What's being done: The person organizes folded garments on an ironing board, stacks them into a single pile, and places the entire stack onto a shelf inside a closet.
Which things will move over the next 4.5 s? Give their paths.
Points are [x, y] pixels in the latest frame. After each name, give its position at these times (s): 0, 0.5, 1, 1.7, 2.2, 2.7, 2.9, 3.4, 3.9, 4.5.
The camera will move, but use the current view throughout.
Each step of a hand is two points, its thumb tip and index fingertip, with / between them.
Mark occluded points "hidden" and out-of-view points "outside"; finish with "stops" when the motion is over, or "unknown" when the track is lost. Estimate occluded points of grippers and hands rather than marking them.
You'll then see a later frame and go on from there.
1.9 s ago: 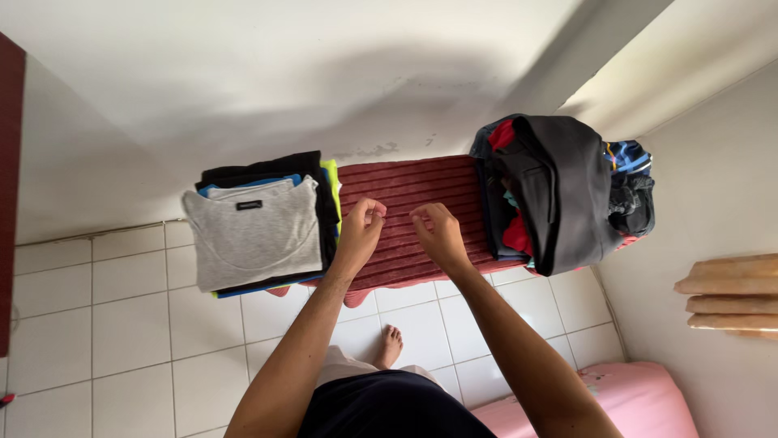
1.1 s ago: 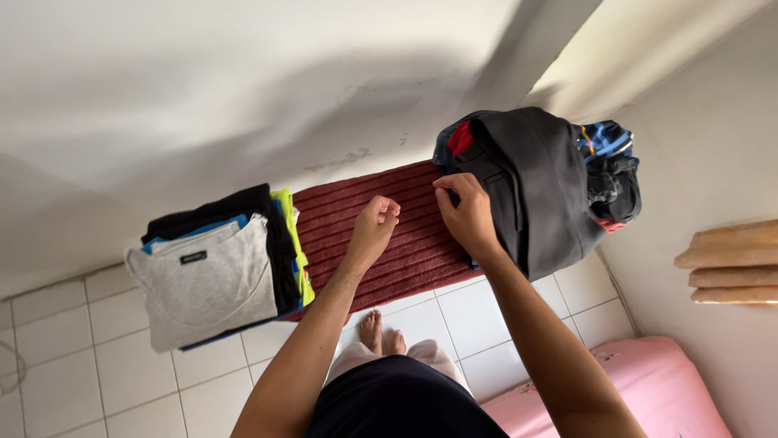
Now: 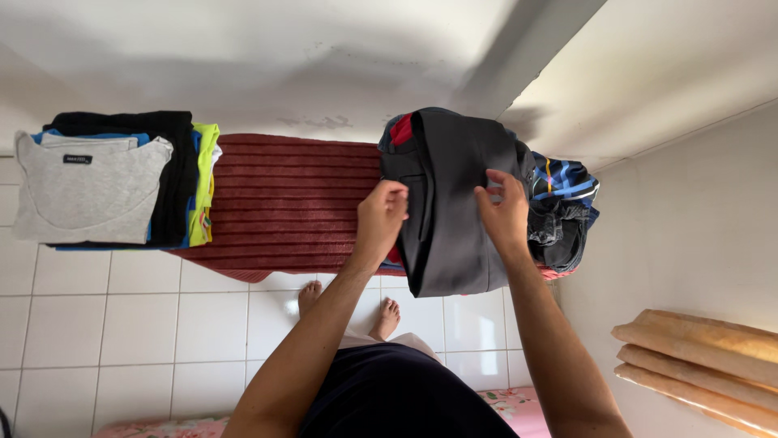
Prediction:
black trousers bunched with a crimson garment: [457, 201] [464, 202] [454, 209] [468, 179] [469, 175] [469, 183] [465, 182] [473, 173] stops
turquoise shirt: [402, 228] [402, 228] [402, 228] [402, 228] [402, 228] [402, 228] [402, 228] [409, 220] [425, 216] [425, 216]
left hand: [406, 193]/[406, 191] [453, 194]/[432, 173] [428, 206]/[388, 192] [419, 188]/[421, 190] [433, 241]/[438, 222] [418, 199]/[408, 193] [425, 192]/[418, 186] [396, 188]/[399, 178] [445, 231]/[434, 240] [480, 239]/[476, 233]
right hand: [477, 189]/[490, 171] [475, 183]/[481, 174] [479, 209]/[485, 183] [489, 221]/[487, 194] [505, 189]/[502, 170] [501, 206]/[501, 187] [463, 221]/[474, 195] [496, 197]/[500, 179] [497, 199]/[496, 176] [469, 219]/[485, 177]

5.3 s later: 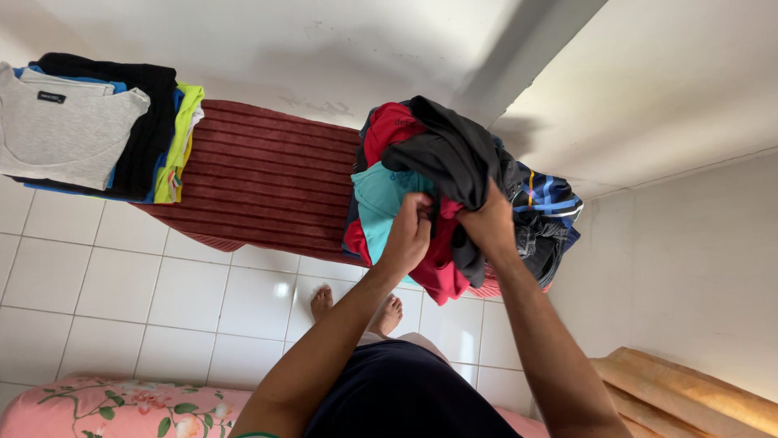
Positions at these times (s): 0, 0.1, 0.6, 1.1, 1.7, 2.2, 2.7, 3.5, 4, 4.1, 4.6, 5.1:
black trousers bunched with a crimson garment: [452, 168] [462, 165] [596, 148] [530, 205] [537, 218] stops
turquoise shirt: [383, 207] [383, 207] [383, 207] [383, 207] [429, 219] [426, 218] [385, 224] [294, 162] [265, 159] [274, 164] [283, 173] [276, 179]
left hand: [425, 219]/[428, 200] [421, 225]/[429, 208] [420, 228]/[424, 202] [420, 232]/[423, 206] [409, 225]/[398, 202] [406, 226]/[391, 202] [352, 212]/[350, 195] [241, 156]/[298, 168] [252, 160]/[252, 134] [257, 177]/[259, 167] [248, 182]/[248, 183] [250, 191]/[247, 195]
right hand: [455, 208]/[474, 173] [472, 197]/[488, 167] [596, 181]/[614, 147] [481, 239]/[525, 198] [461, 236]/[474, 212] [440, 239]/[443, 224] [395, 204]/[388, 211] [324, 121]/[314, 120] [312, 174]/[315, 164] [315, 191]/[318, 187] [329, 200]/[337, 201] [317, 197]/[322, 199]

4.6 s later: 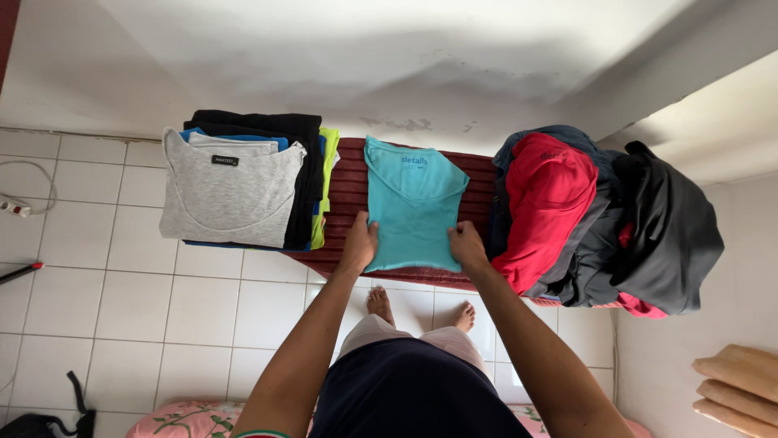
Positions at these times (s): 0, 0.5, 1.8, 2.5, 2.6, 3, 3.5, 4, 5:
turquoise shirt: [413, 207] [408, 214] [407, 210] [417, 210] [414, 206] [289, 166] [228, 189] [221, 200] [221, 200]
left hand: [374, 218]/[371, 217] [374, 225]/[369, 229] [378, 231]/[362, 248] [390, 208]/[390, 200] [386, 203]/[386, 191] [246, 195]/[239, 148] [170, 220]/[176, 170] [195, 194]/[173, 160] [221, 195]/[189, 158]
right hand: [448, 227]/[452, 226] [440, 227]/[441, 227] [440, 224]/[444, 235] [443, 226]/[439, 220] [441, 217]/[436, 209] [332, 191]/[330, 165] [267, 203]/[269, 192] [251, 182]/[268, 152] [236, 192]/[258, 156]

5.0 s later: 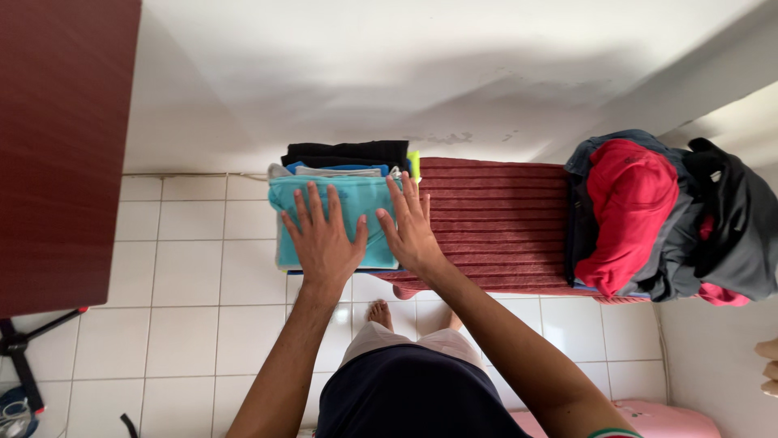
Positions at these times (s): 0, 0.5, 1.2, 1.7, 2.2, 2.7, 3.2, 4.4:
red shirt: [630, 212] [630, 212] [632, 208] [635, 209] [612, 206] [572, 220] [528, 215] [489, 217]
left hand: [364, 217]/[330, 185] [477, 219]/[464, 187] [596, 261]/[592, 248] [602, 261]/[598, 251] [568, 230]/[576, 235] [534, 237]/[550, 227] [501, 201]/[499, 202] [469, 233]/[450, 234]
right hand: [377, 213]/[390, 177] [565, 194]/[581, 174] [633, 213]/[674, 218] [644, 214]/[651, 214] [674, 190]/[650, 169] [610, 193]/[591, 178] [561, 190]/[548, 189] [516, 226]/[529, 234]

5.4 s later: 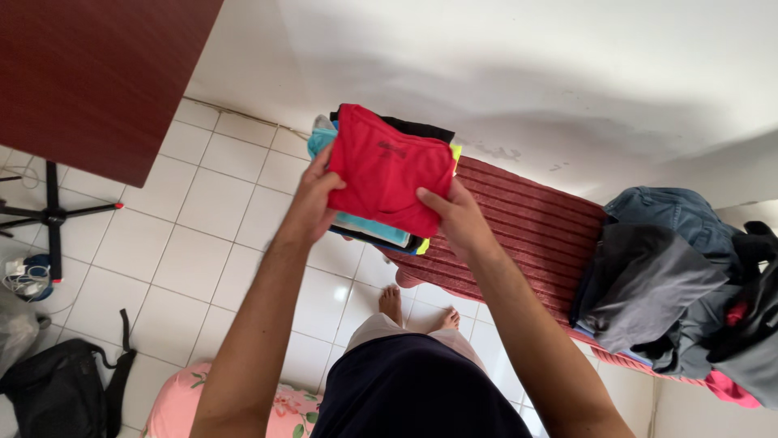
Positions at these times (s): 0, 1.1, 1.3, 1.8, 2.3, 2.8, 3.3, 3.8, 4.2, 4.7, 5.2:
red shirt: [389, 170] [346, 185] stops
dark gray shirt with light stitching: [647, 282] [647, 282] [647, 282] [647, 282] [647, 282] [594, 273] [548, 281] [510, 265] [483, 279] [480, 255] [488, 239]
left hand: [343, 185]/[345, 138] [363, 190]/[358, 151] [364, 190]/[357, 150] [421, 200]/[414, 163] [552, 291]/[559, 284] [560, 253]/[581, 280] [530, 260]/[548, 266] [494, 245]/[515, 250] [478, 246]/[490, 255] [457, 206]/[457, 202] [452, 194]/[436, 183]
right hand: [423, 189]/[419, 172] [371, 200]/[383, 169] [373, 198]/[381, 167] [471, 209]/[478, 192] [673, 282]/[710, 274] [604, 292]/[618, 281] [616, 306]/[614, 296] [581, 268]/[576, 257] [536, 265]/[510, 259] [523, 250]/[525, 238] [542, 238]/[550, 232]

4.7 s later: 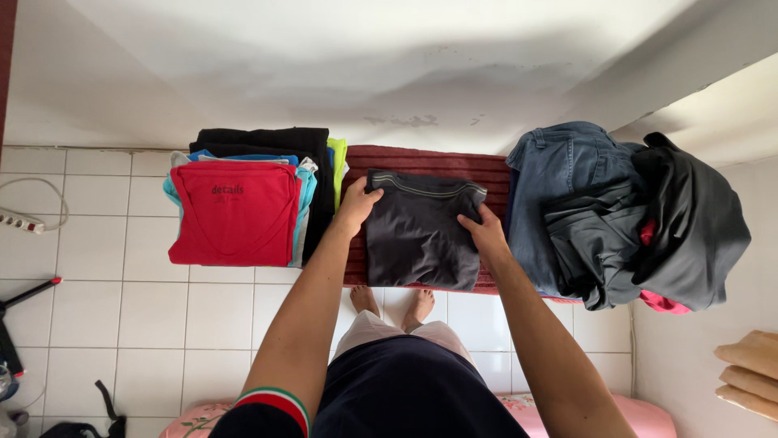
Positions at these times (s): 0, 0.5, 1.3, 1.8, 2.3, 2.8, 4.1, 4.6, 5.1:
dark gray shirt with light stitching: [421, 231] [422, 215] [422, 209] [406, 209] stops
dark green-gray garment: [593, 243] [593, 243] [593, 243] [593, 243] [593, 243] [618, 222] [593, 224] [673, 181] [672, 176]
stack of folded jeans and dark clothes: [562, 176] [562, 176] [562, 176] [562, 176] [562, 176] [562, 176] [562, 176] [612, 188] [611, 187]
left hand: [384, 189]/[385, 185] [375, 179]/[358, 172] [387, 219]/[374, 192] [430, 236]/[425, 206] [438, 234]/[430, 205] [453, 242]/[442, 217] [528, 247]/[522, 245] [530, 225]/[530, 226] [528, 213]/[528, 211]
right hand: [459, 214]/[460, 202] [476, 197]/[484, 188] [462, 210]/[484, 198] [490, 178]/[500, 155] [549, 255]/[598, 223] [608, 231]/[608, 232] [526, 310]/[546, 244] [646, 239]/[649, 223] [644, 246]/[645, 229]

